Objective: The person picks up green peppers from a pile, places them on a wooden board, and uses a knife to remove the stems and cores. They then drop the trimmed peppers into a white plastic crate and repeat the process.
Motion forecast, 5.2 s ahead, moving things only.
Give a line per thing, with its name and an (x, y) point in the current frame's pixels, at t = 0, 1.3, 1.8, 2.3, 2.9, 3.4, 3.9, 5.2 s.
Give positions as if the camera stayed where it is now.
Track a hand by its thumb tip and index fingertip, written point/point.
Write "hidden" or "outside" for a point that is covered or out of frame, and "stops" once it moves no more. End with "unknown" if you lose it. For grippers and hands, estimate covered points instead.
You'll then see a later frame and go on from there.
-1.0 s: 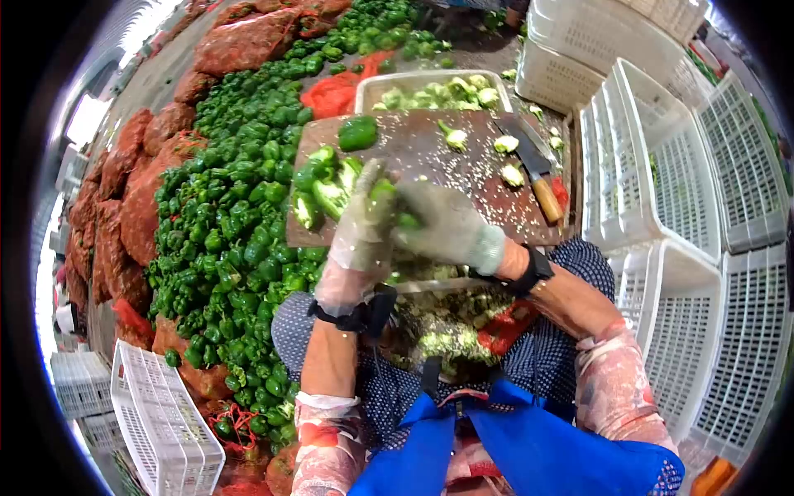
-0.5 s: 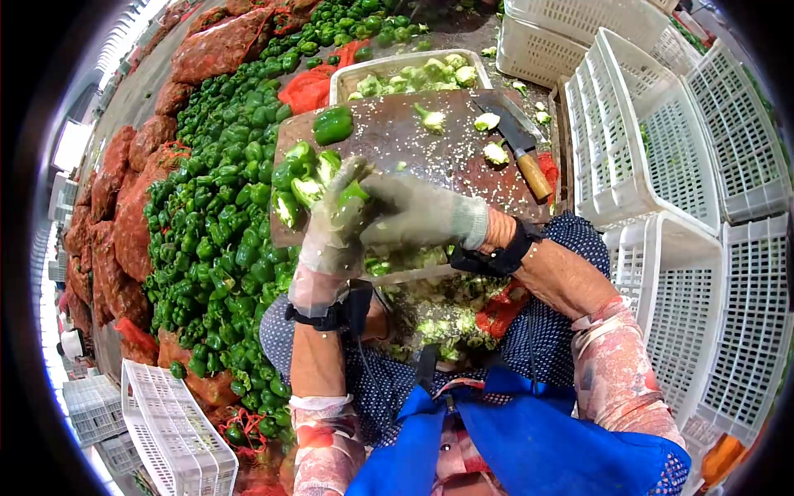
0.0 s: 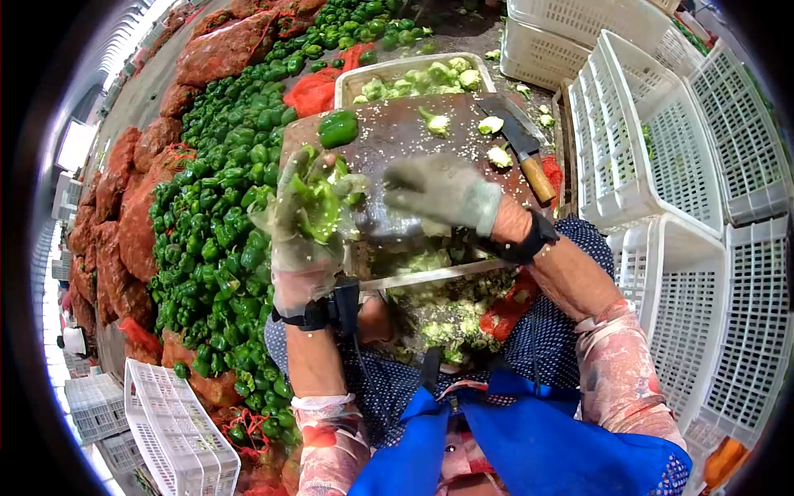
green pepper half with long stem: hidden (356, 165) (348, 194) (355, 200) (366, 195) (369, 191) (366, 180) hidden
green pepper half: (317, 193) (317, 193) (317, 193) (317, 193) (317, 193) (317, 193) hidden (340, 198)
left hand: (293, 190)/(315, 153) (206, 217)/(228, 180) (287, 186)/(327, 161) (337, 178)/(365, 161) (344, 180)/(372, 164) (346, 169)/(365, 158) (375, 206)/(358, 151) (322, 185)/(344, 150)
right hand: (386, 198)/(387, 178) (360, 163)/(364, 151) (360, 173)/(364, 159) (359, 222)/(356, 193) (356, 222)/(358, 187) (358, 227)/(367, 175) (356, 213)/(354, 188) (354, 228)/(342, 186)

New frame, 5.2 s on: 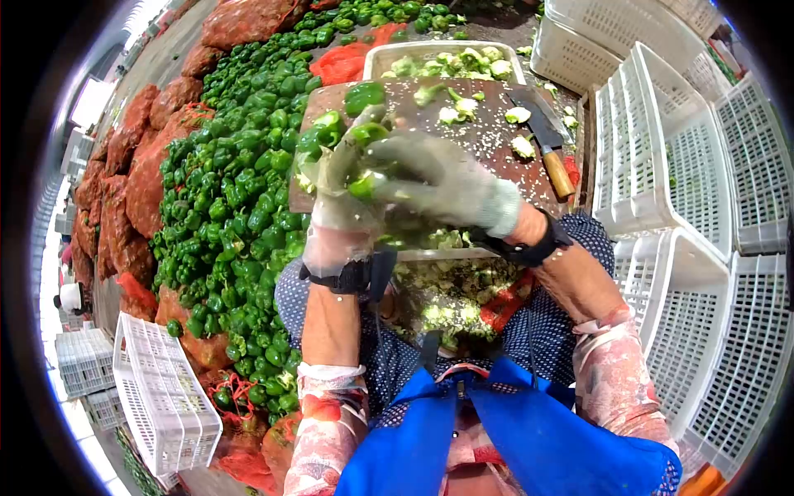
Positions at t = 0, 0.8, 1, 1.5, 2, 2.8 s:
green pepper half: (366, 159) (375, 156) (373, 153) (361, 156) (418, 141) hidden
green pepper piece with white core: (306, 177) (306, 177) (306, 177) (306, 177) (306, 177) (361, 158)
left hand: (352, 140)/(377, 112) (364, 130)/(401, 123) (370, 142)/(393, 124) (334, 140)/(367, 124) (344, 133)/(380, 108) (220, 164)/(248, 132)
right hand: (379, 188)/(371, 146) (388, 176)/(387, 152) (394, 171)/(389, 150) (415, 163)/(406, 124) (444, 139)/(430, 121) (370, 158)/(382, 142)

